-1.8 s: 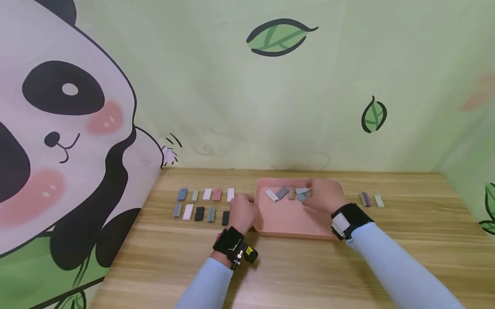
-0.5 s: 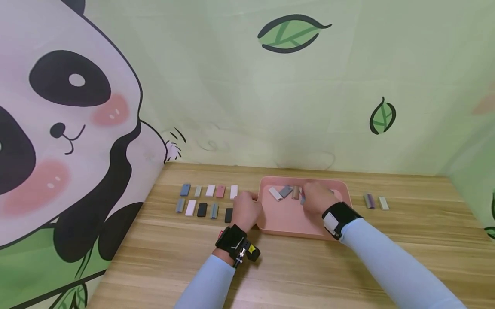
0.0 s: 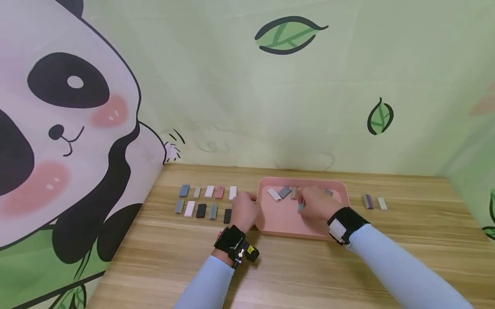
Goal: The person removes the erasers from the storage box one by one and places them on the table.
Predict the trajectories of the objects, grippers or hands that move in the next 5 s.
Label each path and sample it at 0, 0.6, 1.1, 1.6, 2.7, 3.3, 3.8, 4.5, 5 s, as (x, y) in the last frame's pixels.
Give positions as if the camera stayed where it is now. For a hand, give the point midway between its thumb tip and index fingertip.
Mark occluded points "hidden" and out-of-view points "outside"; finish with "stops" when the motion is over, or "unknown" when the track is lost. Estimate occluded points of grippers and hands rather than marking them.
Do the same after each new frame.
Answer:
blue eraser: (301, 208) (352, 174) (395, 187) (395, 198) (398, 202) stops
right hand: (292, 203) (340, 173) (379, 185) (382, 194) (334, 177) (313, 194) (308, 196) (311, 197) (311, 200)

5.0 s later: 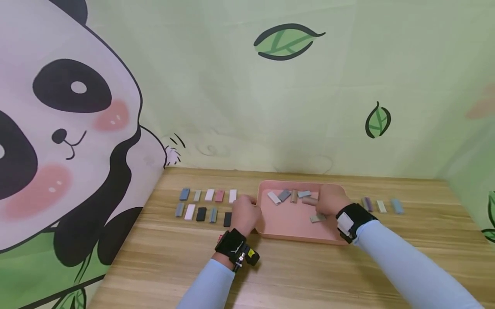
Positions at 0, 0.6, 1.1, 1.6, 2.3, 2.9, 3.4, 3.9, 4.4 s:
dark grey eraser: hidden (380, 184) (412, 196) (408, 200) (410, 203) stops
right hand: (310, 203) (364, 183) (393, 195) (390, 197) (387, 187) (325, 181) (306, 211) (301, 213) (306, 220)

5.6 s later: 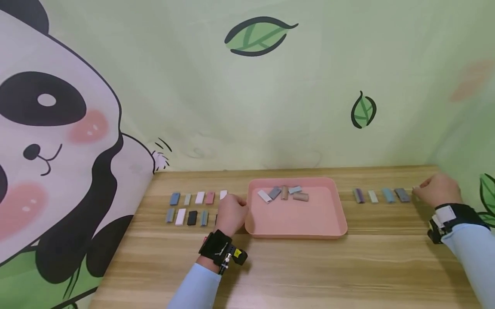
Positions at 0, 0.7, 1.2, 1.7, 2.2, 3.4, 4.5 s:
long brown eraser: (301, 197) (301, 197) (301, 197) (301, 197) hidden (293, 208) (375, 174)
right hand: (402, 188) (399, 190) (392, 178) (319, 169) (291, 189) (286, 205) (361, 173)

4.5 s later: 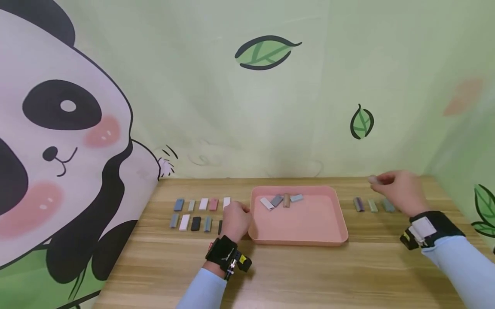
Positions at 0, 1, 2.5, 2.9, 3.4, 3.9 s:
long brown eraser: (374, 180) (421, 215) (422, 220) stops
right hand: (360, 180) (407, 212) (288, 194) (284, 199) (287, 199) (289, 206)

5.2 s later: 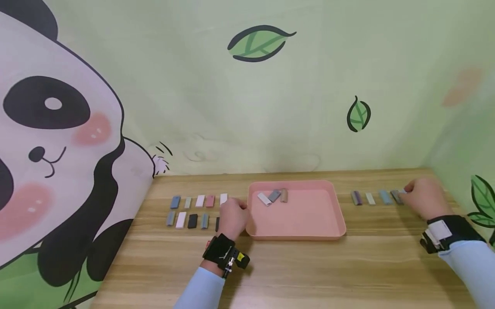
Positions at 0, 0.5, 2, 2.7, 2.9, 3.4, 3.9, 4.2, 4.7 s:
light blue eraser: (402, 193) (405, 206) (405, 212) stops
tan eraser: (284, 196) (284, 196) (284, 196) (284, 196) hidden hidden hidden hidden (308, 193)
right hand: (385, 190) (391, 204) (315, 176) (279, 195) (276, 196) (276, 193) (279, 195) (283, 201) (301, 191)

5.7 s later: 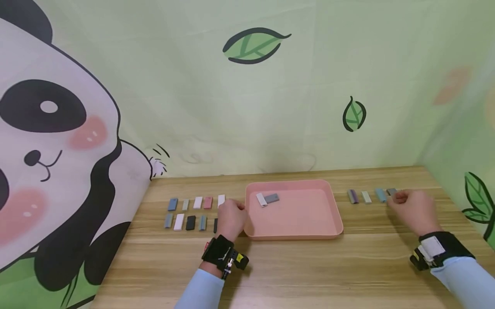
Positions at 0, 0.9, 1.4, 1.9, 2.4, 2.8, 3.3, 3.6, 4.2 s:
tan eraser: (390, 200) (386, 206) (386, 206) (386, 209) stops
right hand: (377, 197) (373, 203) (373, 203) (346, 185) (282, 183) (262, 192) (260, 197) (262, 200) (264, 203)

